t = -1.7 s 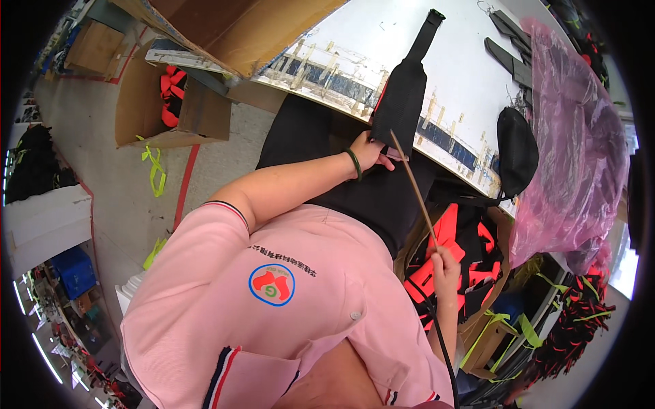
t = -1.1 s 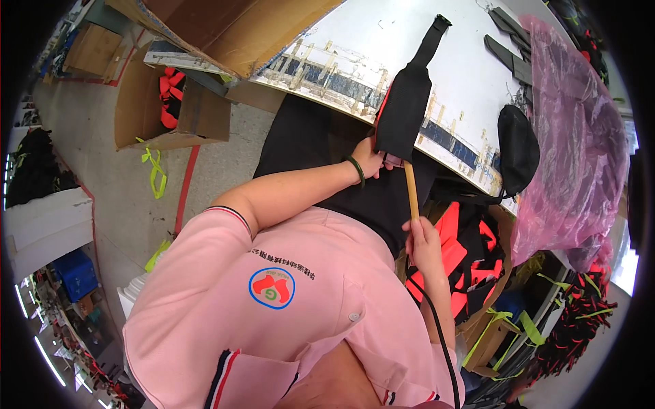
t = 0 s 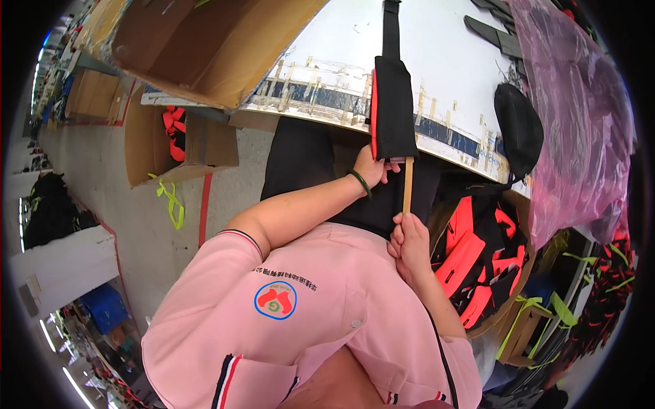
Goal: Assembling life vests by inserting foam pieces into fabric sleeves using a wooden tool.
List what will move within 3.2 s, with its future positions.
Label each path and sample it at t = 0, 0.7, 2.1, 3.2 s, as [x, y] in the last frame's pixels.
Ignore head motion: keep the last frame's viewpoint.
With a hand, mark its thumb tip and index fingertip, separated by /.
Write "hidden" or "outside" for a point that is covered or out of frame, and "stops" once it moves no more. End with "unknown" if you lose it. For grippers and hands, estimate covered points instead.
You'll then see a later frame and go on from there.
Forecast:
black and neon orange fabric sleeve with strap: [393, 108] [385, 96] [361, 63] [371, 63]
wooden stick: [408, 176] [405, 160] [473, 118] [473, 118]
gray foam piece: hidden hidden [539, 94] [420, 149]
left hand: [389, 146]/[397, 153] [381, 137]/[390, 146] [358, 100]/[366, 109] [372, 88]/[379, 89]
right hand: [408, 215]/[397, 222] [417, 188]/[408, 198] [540, 109]/[557, 106] [464, 197]/[459, 183]

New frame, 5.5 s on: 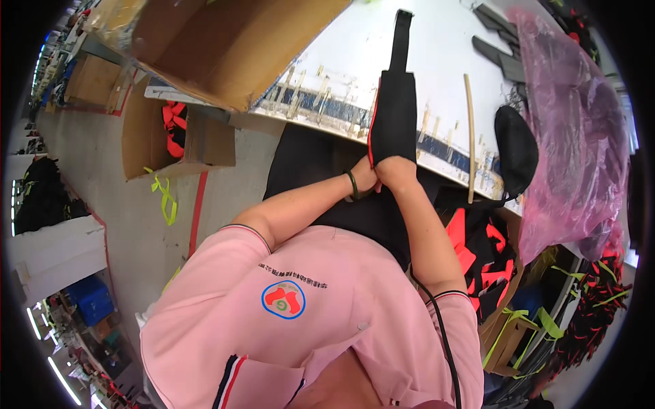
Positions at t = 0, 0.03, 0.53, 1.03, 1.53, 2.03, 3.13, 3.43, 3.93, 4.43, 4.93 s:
black and neon orange fabric sleeve with strap: [394, 118] [392, 117] [379, 106] [376, 106] [376, 105] [371, 122] [412, 99] [391, 110] [379, 103] [355, 57] [388, 97]
wooden stick: [472, 137] [472, 137] [472, 137] [472, 137] [472, 137] [472, 137] [472, 137] [472, 137] [470, 126] [413, 163] [413, 167]
left hand: [387, 166]/[394, 164] [386, 165]/[394, 163] [378, 150]/[383, 158] [373, 157]/[381, 151] [361, 139]/[372, 151] [364, 161]/[364, 167] [383, 115]/[399, 133] [385, 97]/[404, 96] [388, 96]/[392, 91] [342, 37]/[350, 33] [392, 89]/[396, 83]
right hand: [377, 148]/[381, 129] [377, 137]/[384, 113] [388, 154]/[388, 126] [370, 156]/[367, 138] [375, 159]/[371, 138] [358, 112]/[378, 81] [437, 150]/[441, 135] [414, 168]/[408, 160] [477, 180]/[478, 170] [447, 217]/[445, 220] [427, 200]/[430, 196]

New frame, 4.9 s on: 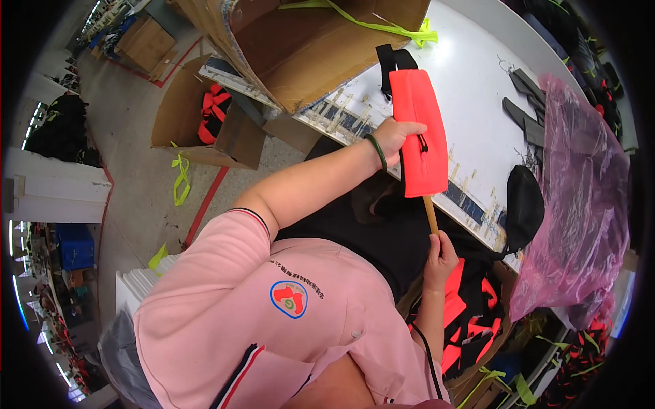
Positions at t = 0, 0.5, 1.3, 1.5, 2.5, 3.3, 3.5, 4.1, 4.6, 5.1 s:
black and neon orange fabric sleeve with strap: [421, 133] [423, 145] [519, 242] hidden hidden hidden hidden hidden hidden hidden
wooden stick: [428, 202] [424, 215] [439, 229] [434, 210] [487, 154] [486, 164] stops
cardboard box with handwriting and neon ribbon: [307, 46] [307, 46] [307, 46] [307, 46] [307, 46] [309, 33] [316, 29] [175, 122] [150, 148] [154, 220]
left hand: [425, 126]/[430, 123] [433, 151]/[437, 142] [523, 316]/[524, 304] [459, 318]/[475, 305] [324, 193]/[323, 197] [275, 71]/[226, 58] [251, 52]/[219, 41] [38, 93]/[37, 93] [17, 202]/[23, 205] [40, 200]/[39, 212]
right hand: [434, 236]/[437, 234] [424, 220]/[424, 216] [426, 268]/[420, 267] [424, 264]/[419, 262] [491, 190]/[493, 187] [483, 259]/[485, 255] [480, 252]/[483, 247] [492, 233]/[491, 228] stops

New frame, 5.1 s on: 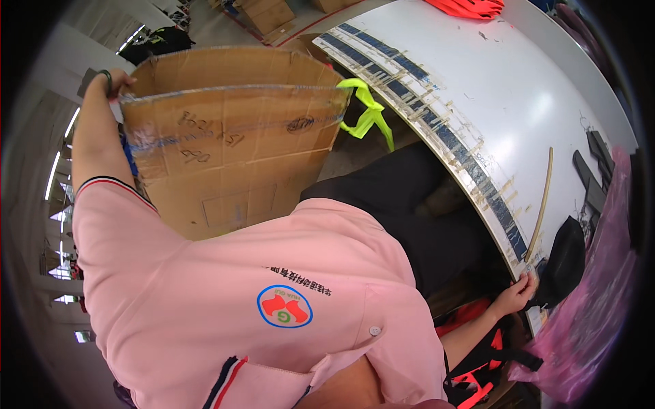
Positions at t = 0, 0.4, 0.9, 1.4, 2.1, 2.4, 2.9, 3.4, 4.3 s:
cardboard box with handwriting and neon ribbon: [235, 138] [268, 129] [284, 177] [284, 171] [299, 164] stops
left hand: [143, 77]/[137, 85] [177, 111]/[177, 117] [238, 196]/[238, 200] [229, 193]/[229, 195] [325, 136]/[327, 140] [421, 118]/[437, 126] [159, 243]/[127, 254] [138, 280]/[119, 291] [389, 207]/[409, 220]
right hand: [529, 283]/[532, 277] [529, 285]/[532, 279] [531, 287]/[533, 282] [529, 287]/[529, 284] [494, 331]/[496, 329] outside outside [374, 361]/[376, 361] [385, 315]/[394, 306]

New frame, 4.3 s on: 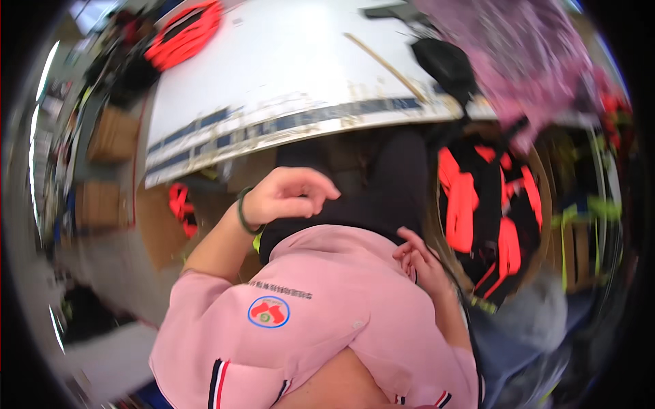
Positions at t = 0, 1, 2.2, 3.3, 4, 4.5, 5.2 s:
cardboard box with printed tape and neon ribbon: [179, 220] [177, 219] [176, 217] [161, 274] [158, 283] [135, 297] [143, 313]
pile of orange and black vest pieces: [182, 209] [182, 209] [164, 206] [131, 282] [144, 279] [123, 291] [125, 314]
left hand: [314, 208]/[333, 196] [208, 236]/[214, 237] [174, 239]/[178, 238] [157, 309]/[166, 310] [245, 353]/[236, 322] [239, 373]/[227, 337] [247, 367]/[229, 338]
right hand: [413, 254]/[408, 242] [291, 19]/[297, 10] [223, 127]/[223, 127] [136, 325]/[145, 308] [152, 336]/[155, 333] [143, 377]/[145, 369] [151, 383]/[152, 375]

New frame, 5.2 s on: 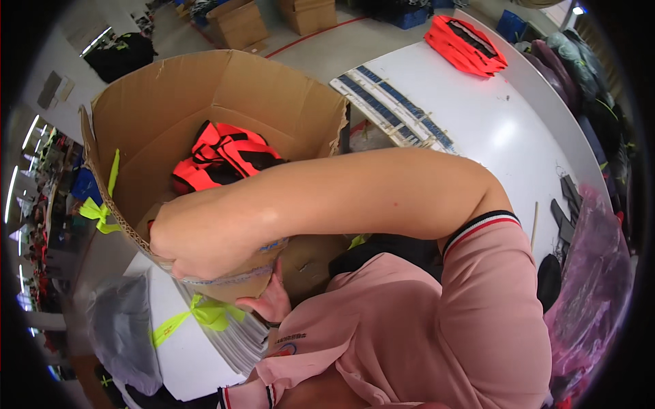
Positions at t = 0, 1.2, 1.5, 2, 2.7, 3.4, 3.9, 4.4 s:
cardboard box with printed tape and neon ribbon: [215, 164] [529, 115] [525, 120] [546, 144] [570, 172] [564, 153] [458, 56] [403, 49]
pile of orange and black vest pieces: [225, 158] [547, 244] [566, 251] [574, 275] stops
left hand: [235, 301]/[249, 264] [422, 157]/[438, 149] [436, 163]/[444, 158] [447, 95]/[467, 99] [595, 78]/[593, 100] [501, 13]/[514, 36] [296, 115]/[308, 115] [285, 144]/[299, 143]
right hand: [187, 275]/[193, 262] [543, 222]/[541, 207] [519, 241]/[517, 228] [522, 244]/[522, 235] [516, 242]/[513, 231] [541, 235]/[535, 219] [545, 159]/[536, 165] [510, 162]/[513, 168]

